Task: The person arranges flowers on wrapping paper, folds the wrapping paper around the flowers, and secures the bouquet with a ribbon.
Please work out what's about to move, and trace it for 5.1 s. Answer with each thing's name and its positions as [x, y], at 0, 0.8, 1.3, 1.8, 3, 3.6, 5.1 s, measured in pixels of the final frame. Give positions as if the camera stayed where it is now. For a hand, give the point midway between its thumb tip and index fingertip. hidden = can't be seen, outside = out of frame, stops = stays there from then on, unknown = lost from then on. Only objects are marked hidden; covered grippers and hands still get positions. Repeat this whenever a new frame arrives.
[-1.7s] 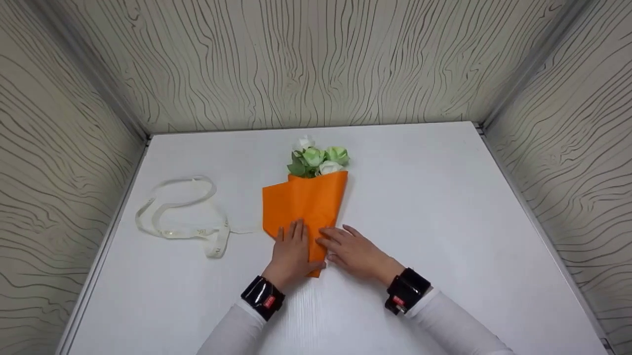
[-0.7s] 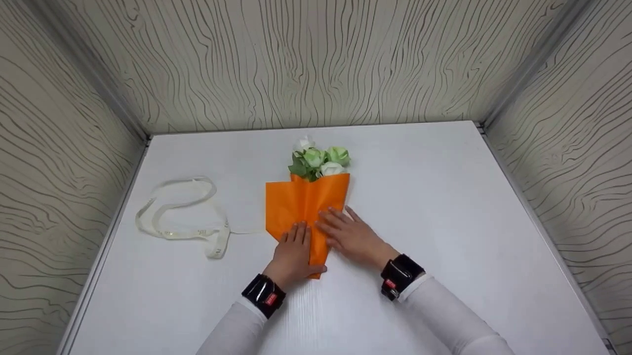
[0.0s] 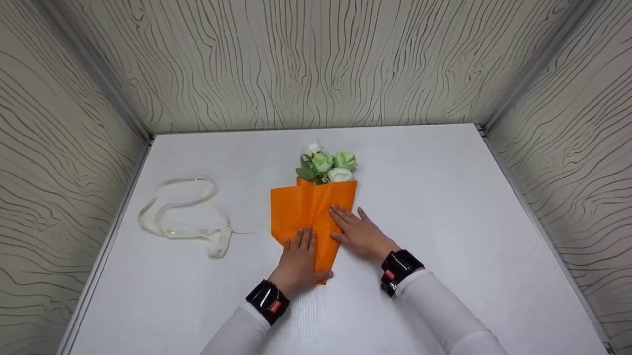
right hand: [338, 231] [356, 208] [353, 220] [339, 287] [361, 208] [361, 204] [336, 239]

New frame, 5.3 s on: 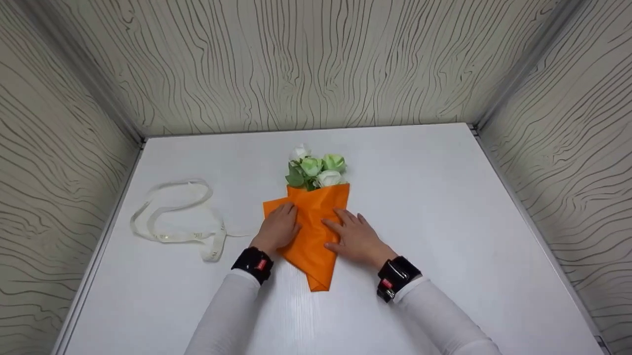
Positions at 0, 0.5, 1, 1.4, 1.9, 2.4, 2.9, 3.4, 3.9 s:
flower bouquet in orange wrapping paper: [313, 213] [313, 213] [313, 213] [311, 212] [312, 212] [314, 212] [337, 194] [360, 172] [360, 170]
left hand: [307, 224] [303, 215] [303, 214] [320, 248] [312, 257] [304, 250] [300, 253] stops

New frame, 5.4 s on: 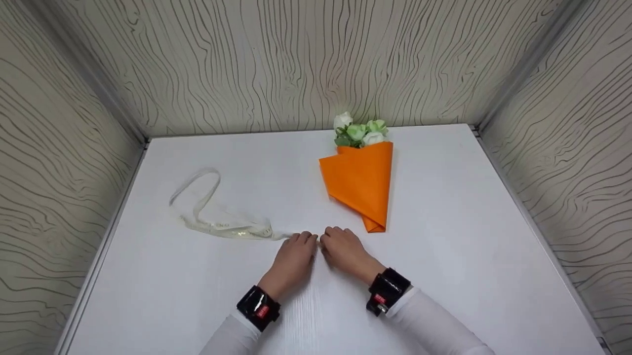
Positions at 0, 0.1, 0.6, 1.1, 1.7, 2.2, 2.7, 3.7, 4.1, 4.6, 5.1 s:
cream ribbon with gold lettering: [222, 228] [224, 229] [243, 235] [279, 227] [288, 244] [304, 234] [319, 220] [310, 206] [310, 196] [310, 203] [314, 220]
left hand: [323, 252] [321, 250] [310, 244] [271, 234] [285, 242] [315, 241] [268, 230] [173, 227] [160, 221] [160, 221] [178, 233]
right hand: [331, 254] [332, 254] [366, 239] [431, 225] [412, 222] [321, 243] [393, 224] [477, 197] [485, 192] [482, 196] [483, 213]

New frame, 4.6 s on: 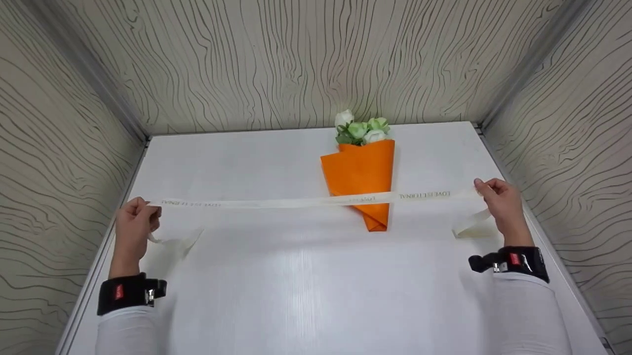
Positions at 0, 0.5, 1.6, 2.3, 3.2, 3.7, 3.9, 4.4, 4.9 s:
flower bouquet in orange wrapping paper: [363, 169] [363, 169] [363, 169] [363, 169] [350, 171] [346, 170] stops
cream ribbon with gold lettering: [311, 202] [315, 219] [317, 238] stops
left hand: [160, 219] [179, 231] [190, 255] [295, 241] [353, 229] [354, 230] [354, 230] [347, 226] [340, 215]
right hand: [485, 195] [485, 212] [466, 227] [397, 208] [371, 215] [370, 211] [370, 213] [361, 213] [352, 214]

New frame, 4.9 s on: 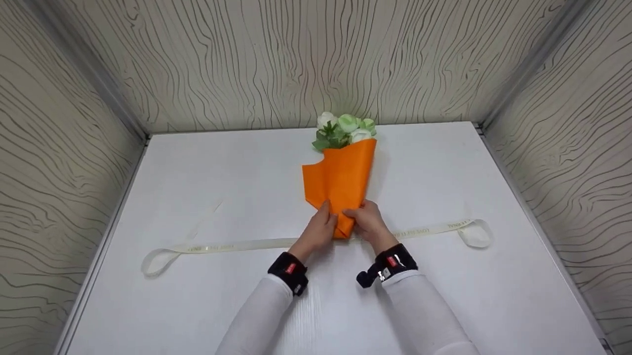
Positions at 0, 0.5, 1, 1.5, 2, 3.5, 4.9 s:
flower bouquet in orange wrapping paper: [344, 174] [340, 171] [327, 170] [321, 186] [318, 204] stops
left hand: [340, 215] [332, 208] [328, 207] [324, 216] [319, 233] [331, 249] [212, 260]
right hand: [352, 214] [346, 217] [340, 222] [338, 240] [338, 252] [353, 243] [458, 233]

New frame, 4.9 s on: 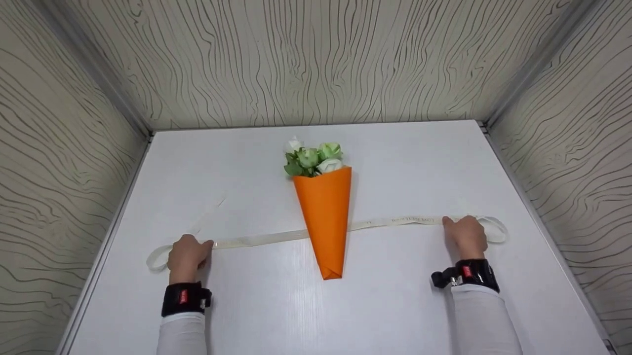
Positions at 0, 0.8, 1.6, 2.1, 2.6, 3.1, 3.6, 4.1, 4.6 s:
cream ribbon with gold lettering: [324, 231] [325, 231] [324, 231] [324, 230] [324, 231] [324, 230] [324, 230] [324, 229] [327, 208]
left hand: [215, 257] [218, 242] [221, 219] [209, 211] [197, 197] [178, 186] [192, 164] [283, 153] [340, 168]
right hand: [461, 231] [457, 224] [453, 203] [469, 194] [479, 177] [494, 168] [480, 149] [401, 139] [341, 154]

